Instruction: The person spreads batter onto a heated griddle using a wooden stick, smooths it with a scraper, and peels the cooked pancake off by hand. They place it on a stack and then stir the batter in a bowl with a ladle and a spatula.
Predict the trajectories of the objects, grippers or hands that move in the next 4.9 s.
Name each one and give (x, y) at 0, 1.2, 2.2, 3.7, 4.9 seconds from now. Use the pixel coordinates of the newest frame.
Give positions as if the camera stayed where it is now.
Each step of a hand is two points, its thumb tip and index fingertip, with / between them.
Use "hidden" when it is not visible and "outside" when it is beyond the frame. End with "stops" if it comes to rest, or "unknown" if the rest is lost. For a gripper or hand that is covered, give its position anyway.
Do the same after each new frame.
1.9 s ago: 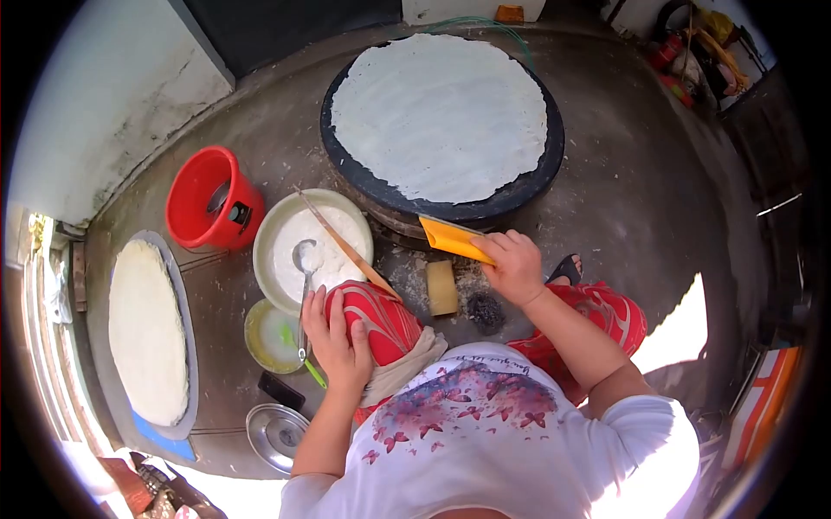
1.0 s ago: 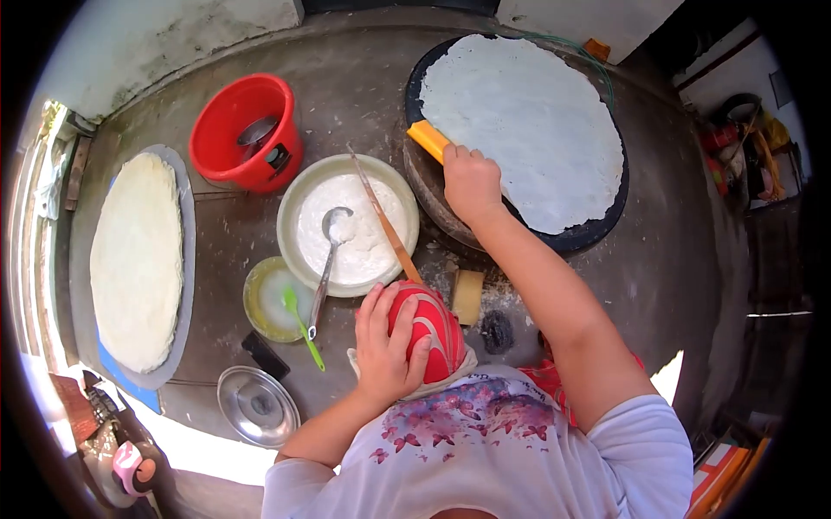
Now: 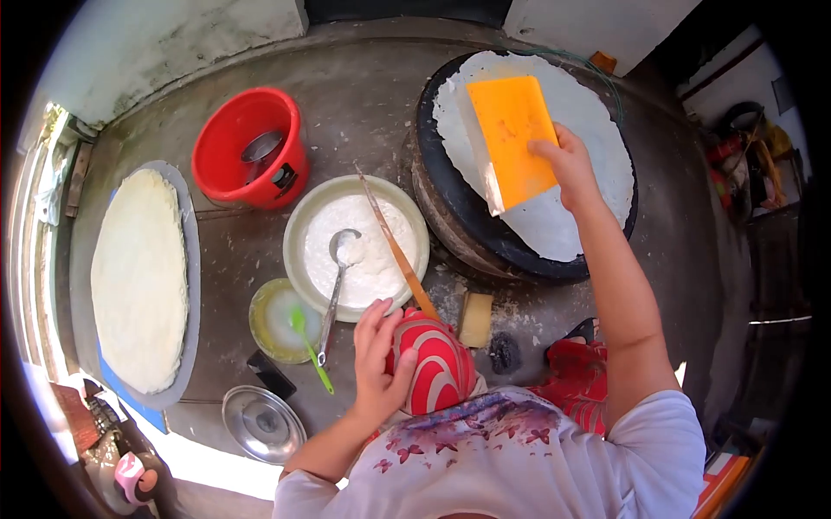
orange scraper with metal blade: (510, 140) (552, 326) (547, 329) (598, 290) (306, 280)
large thin pancake: (558, 136) (558, 136) (569, 141) (492, 155) (133, 271)
left hand: (414, 350)/(401, 314) (708, 454)/(722, 439) (556, 145)/(554, 138) (514, 27)/(501, 19) (141, 388)/(134, 377)
right hand: (532, 143)/(530, 132) (568, 349)/(569, 328) (565, 349)/(565, 337) (641, 240)/(644, 215) (238, 218)/(216, 175)

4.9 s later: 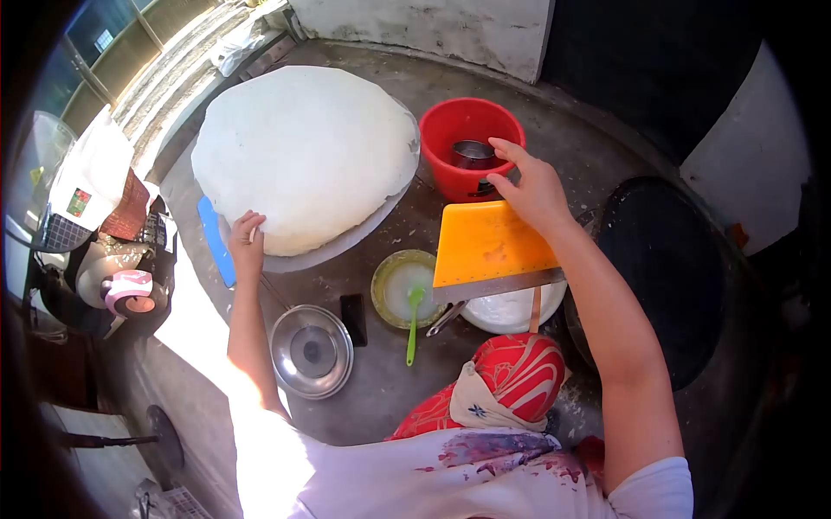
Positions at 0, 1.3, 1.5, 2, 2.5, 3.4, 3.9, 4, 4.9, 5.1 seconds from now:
orange scraper with metal blade: (495, 249) (328, 169) (318, 178) (313, 182) stops
long flat wooden stick: (536, 306) (536, 306) (536, 306) (536, 306) (545, 263) (559, 280) (463, 284) (452, 281) stops
green silicone spatula: (413, 324) (413, 324) (413, 324) (413, 324) (413, 324) (415, 315) (408, 308) (413, 301) (403, 296) (410, 295)
left hand: (256, 231)/(261, 219) (321, 187)/(323, 186) (301, 199)/(308, 202) (313, 219)/(276, 219) (388, 267)/(382, 243) (417, 320)/(411, 306) (408, 328)/(402, 331) (406, 332)/(407, 341) (399, 315)/(400, 323) (407, 321)/(410, 329)
right hand: (495, 177)/(496, 143) (546, 289)/(541, 286) (566, 323)/(561, 321) (549, 343)/(546, 342) (549, 321)/(551, 321) (583, 348)/(583, 320) (494, 290)/(492, 287) (482, 290)/(480, 288) (485, 290)/(476, 288) (479, 287)/(466, 285)

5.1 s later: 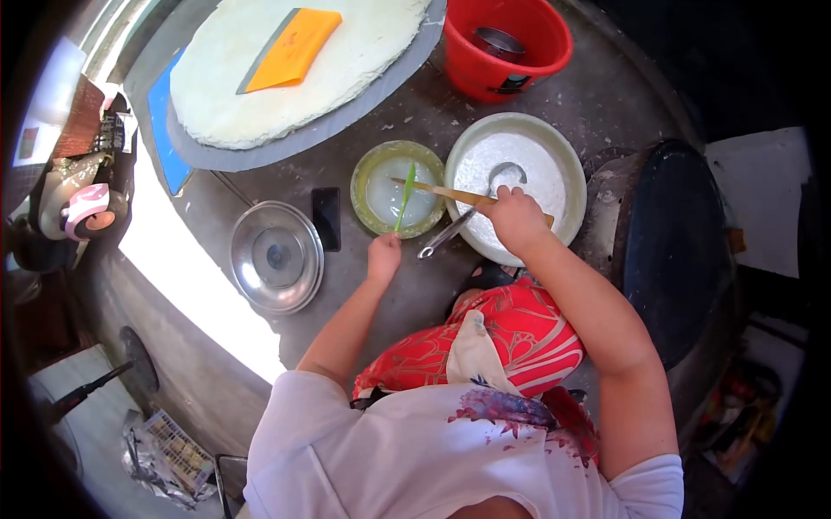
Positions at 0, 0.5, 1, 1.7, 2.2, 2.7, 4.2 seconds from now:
long flat wooden stick: (469, 199) (461, 207) (476, 196) (563, 219) (595, 300) (603, 297) (674, 305)
green silicone spatula: (404, 202) (407, 205) (387, 218) (403, 209) (392, 211) (409, 169) (458, 132)
left hand: (397, 235)/(398, 244) (396, 234)/(396, 243) (380, 242)/(373, 245) (413, 218)/(400, 216) (393, 238)/(378, 225) (391, 214)/(386, 202) (461, 143)/(454, 139)
right hand: (499, 215)/(482, 207) (506, 225)/(484, 216) (535, 226)/(509, 210) (604, 284)/(600, 264) (599, 374)/(599, 357) (594, 370)/(597, 354) (629, 382)/(640, 366)

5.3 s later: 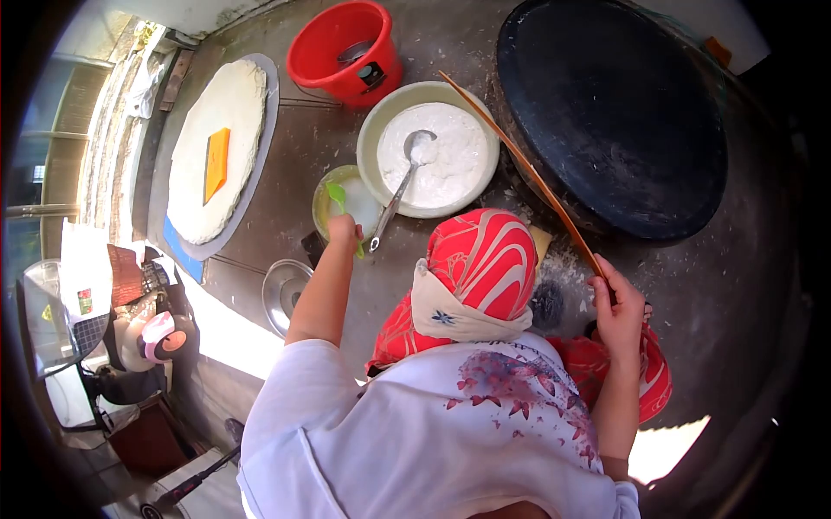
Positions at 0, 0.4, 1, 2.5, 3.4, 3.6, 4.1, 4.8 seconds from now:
long flat wooden stick: (532, 175) (529, 168) (535, 152) (517, 165) (515, 167) (517, 167) (525, 160) (527, 159)
green silicone spatula: (344, 214) (348, 216) (468, 146) (373, 169) (440, 180) (449, 141) (357, 152) (447, 162)
left hand: (350, 220)/(353, 218) (352, 231)/(355, 230) (475, 167)/(481, 173) (356, 179)/(357, 179) (427, 203)/(429, 205) (448, 168)/(448, 167) (362, 177)/(374, 180) (446, 185)/(445, 184)
right hand: (599, 281)/(600, 258) (591, 271)/(591, 247) (593, 258)/(593, 236) (578, 250)/(578, 231) stops

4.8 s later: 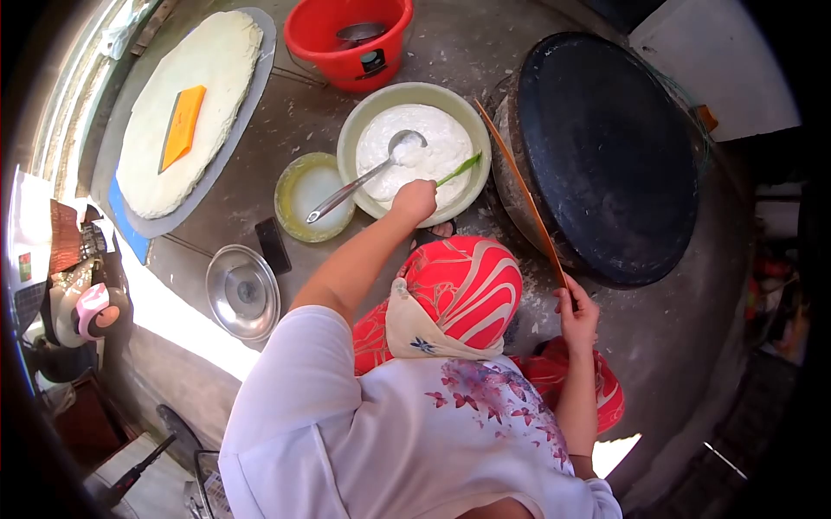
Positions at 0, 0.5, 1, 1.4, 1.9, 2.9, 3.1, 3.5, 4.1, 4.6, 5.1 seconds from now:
long flat wooden stick: (526, 192) (529, 198) (525, 198) (520, 204) (519, 210) (513, 224) (519, 221) (516, 217) (516, 215) (531, 205) (558, 224)
green silicone spatula: (447, 178) (361, 155) (336, 219) stops
metal ladle: (367, 175) (367, 175) (367, 175) (397, 180) (383, 185) (364, 177) (399, 203) (398, 178) (401, 198) (383, 190) (407, 169)
left hand: (431, 197)/(428, 195) (348, 176)/(353, 179) (308, 204)/(309, 209) (389, 186)/(397, 197) (359, 212)/(358, 206) (346, 207)/(343, 209) (383, 219)/(386, 225) (372, 200)/(369, 197) (386, 217)/(383, 222) (354, 220)/(371, 223) (381, 196)/(398, 200)
right hand: (563, 290)/(564, 273) (564, 294)/(566, 277) (563, 295)/(566, 278) (562, 297)/(564, 279) (561, 307)/(563, 291) (556, 317)/(559, 301) (559, 315)/(562, 299) (560, 312)/(562, 297) (557, 311)/(561, 296) (569, 313)/(569, 298) (567, 331)/(573, 317)

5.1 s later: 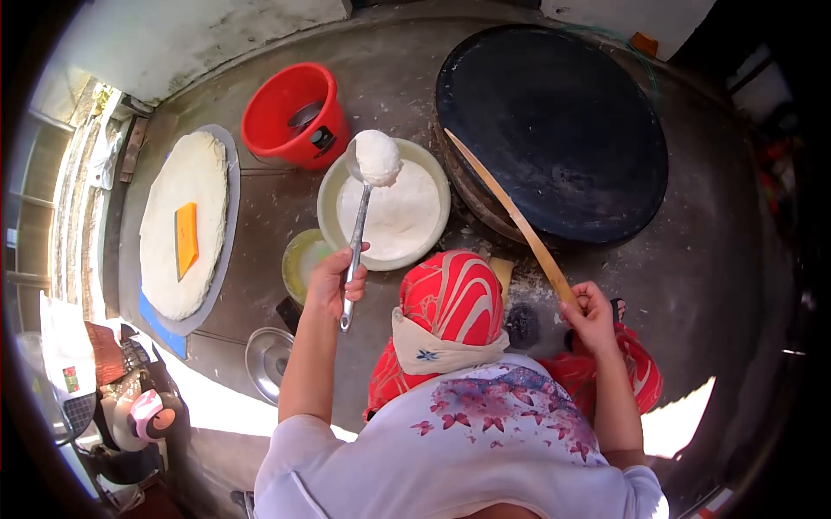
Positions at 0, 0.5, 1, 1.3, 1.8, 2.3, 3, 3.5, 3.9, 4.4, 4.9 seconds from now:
long flat wooden stick: (515, 215) (540, 197) (549, 142) (517, 122) (539, 130) (527, 96) (525, 84) (507, 80) (548, 68) (539, 79) (580, 64)
metal ladle: (361, 221) (387, 133) (459, 101) (454, 115) (459, 102) (455, 35) (387, 203) (391, 218) stops
left hand: (348, 249)/(365, 247) (372, 168)/(389, 168) (457, 123)/(465, 120) (462, 145)/(462, 134) (462, 117)/(463, 111) (442, 47)/(473, 42) (378, 223)/(395, 214) (385, 233)/(400, 224) stops
right hand: (563, 307)/(565, 293) (586, 284)/(592, 259) (592, 225)/(594, 195) (563, 193)/(560, 165) (585, 206)/(583, 176) (569, 155)/(561, 129) (563, 142)/(560, 120) (552, 138)/(545, 115) (583, 123)/(578, 104) (559, 131)/(562, 108) (592, 119)/(598, 98)

